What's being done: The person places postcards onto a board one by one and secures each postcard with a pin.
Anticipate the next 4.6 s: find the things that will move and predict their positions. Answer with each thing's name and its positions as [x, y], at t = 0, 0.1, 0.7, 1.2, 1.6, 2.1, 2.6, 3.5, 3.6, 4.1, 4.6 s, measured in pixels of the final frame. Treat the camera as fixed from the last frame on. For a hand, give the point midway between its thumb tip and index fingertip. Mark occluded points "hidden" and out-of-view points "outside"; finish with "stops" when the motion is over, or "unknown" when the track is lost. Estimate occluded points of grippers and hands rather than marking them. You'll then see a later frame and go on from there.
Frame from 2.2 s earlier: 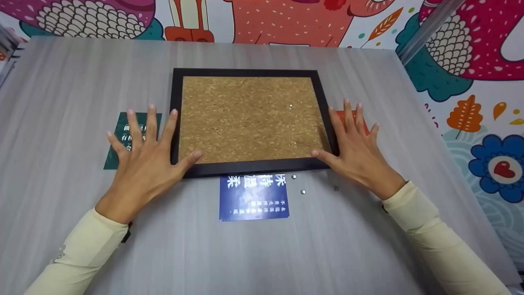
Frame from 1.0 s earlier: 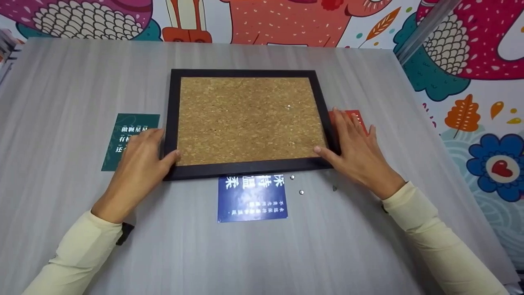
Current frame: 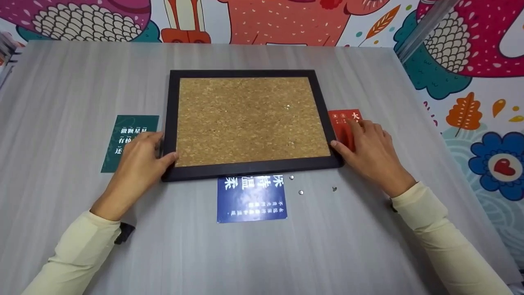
red postcard: [347, 129] [347, 129] [347, 129] [347, 129] [347, 129] [347, 129] [347, 132] [350, 130] [350, 130] [354, 130] [355, 122]
right hand: [339, 137] [341, 139] [347, 142] [355, 152] [357, 155] [358, 152] [358, 153] [375, 143] [376, 142] [378, 140] [381, 133]

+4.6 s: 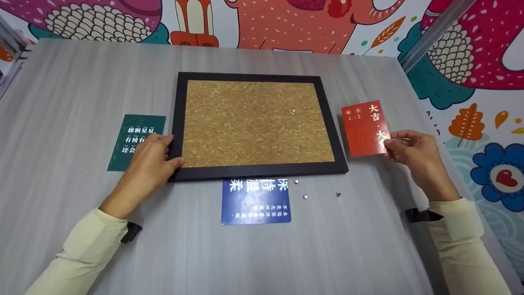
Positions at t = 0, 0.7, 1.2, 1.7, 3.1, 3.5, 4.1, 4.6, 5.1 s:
red postcard: [366, 128] [360, 124] [351, 121] [344, 120] [318, 115] [310, 114] [298, 113] [290, 113] [284, 113]
right hand: [385, 140] [379, 138] [369, 137] [362, 136] [333, 133] [326, 130] [315, 131] [309, 130] [301, 130]

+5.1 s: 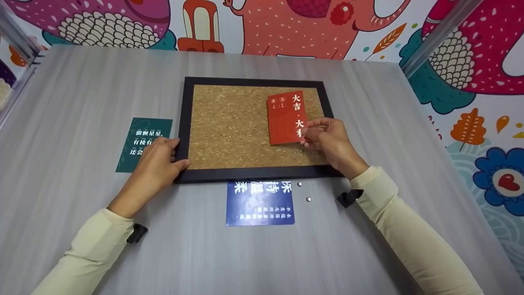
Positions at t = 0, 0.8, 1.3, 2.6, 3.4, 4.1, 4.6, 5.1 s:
red postcard: [287, 117] [275, 117] [266, 116] [248, 109] [234, 107] [224, 107] [220, 108] [215, 110]
right hand: [305, 134] [292, 132] [284, 131] [264, 124] [250, 121] [241, 121] [236, 123] [231, 129]

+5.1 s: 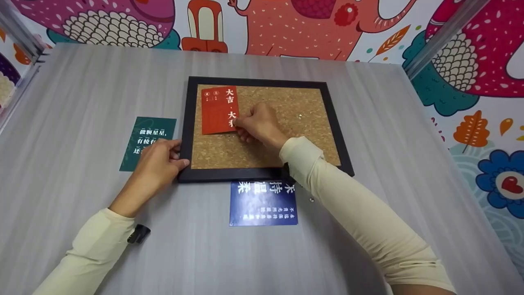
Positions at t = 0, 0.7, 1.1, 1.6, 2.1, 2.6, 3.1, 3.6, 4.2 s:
right hand: [235, 129] [235, 131] [236, 132] [246, 133] [252, 136] [259, 140] [266, 147] [273, 152] [283, 161]

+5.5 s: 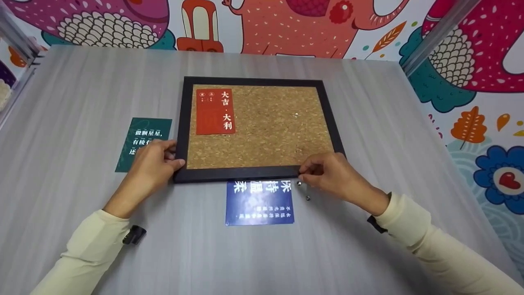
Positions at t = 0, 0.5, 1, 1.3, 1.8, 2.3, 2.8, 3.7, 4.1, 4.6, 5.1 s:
left hand: [179, 155] [180, 156] [180, 156] [180, 155] [182, 149] [192, 136] [200, 131] [203, 125] stops
right hand: [300, 182] [300, 188] [300, 192] [298, 192] [299, 191] [299, 193] [302, 194] [303, 194] [305, 195] [303, 196] [299, 184]

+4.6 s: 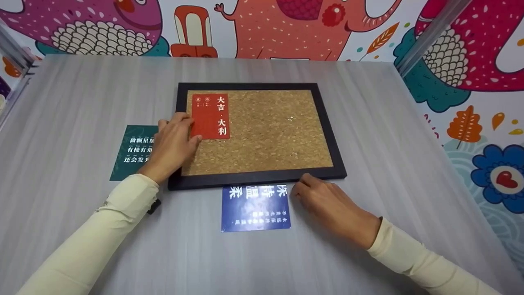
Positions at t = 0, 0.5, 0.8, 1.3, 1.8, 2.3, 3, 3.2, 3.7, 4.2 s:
silver thumbtack: hidden [294, 181] [293, 173] [292, 169] [289, 161] [286, 151] [279, 139] [275, 137] [270, 130] [266, 122]
right hand: [300, 200] [294, 188] [295, 180] [292, 174] [289, 165] [286, 156] [278, 145] [275, 143] [269, 136] [265, 127]

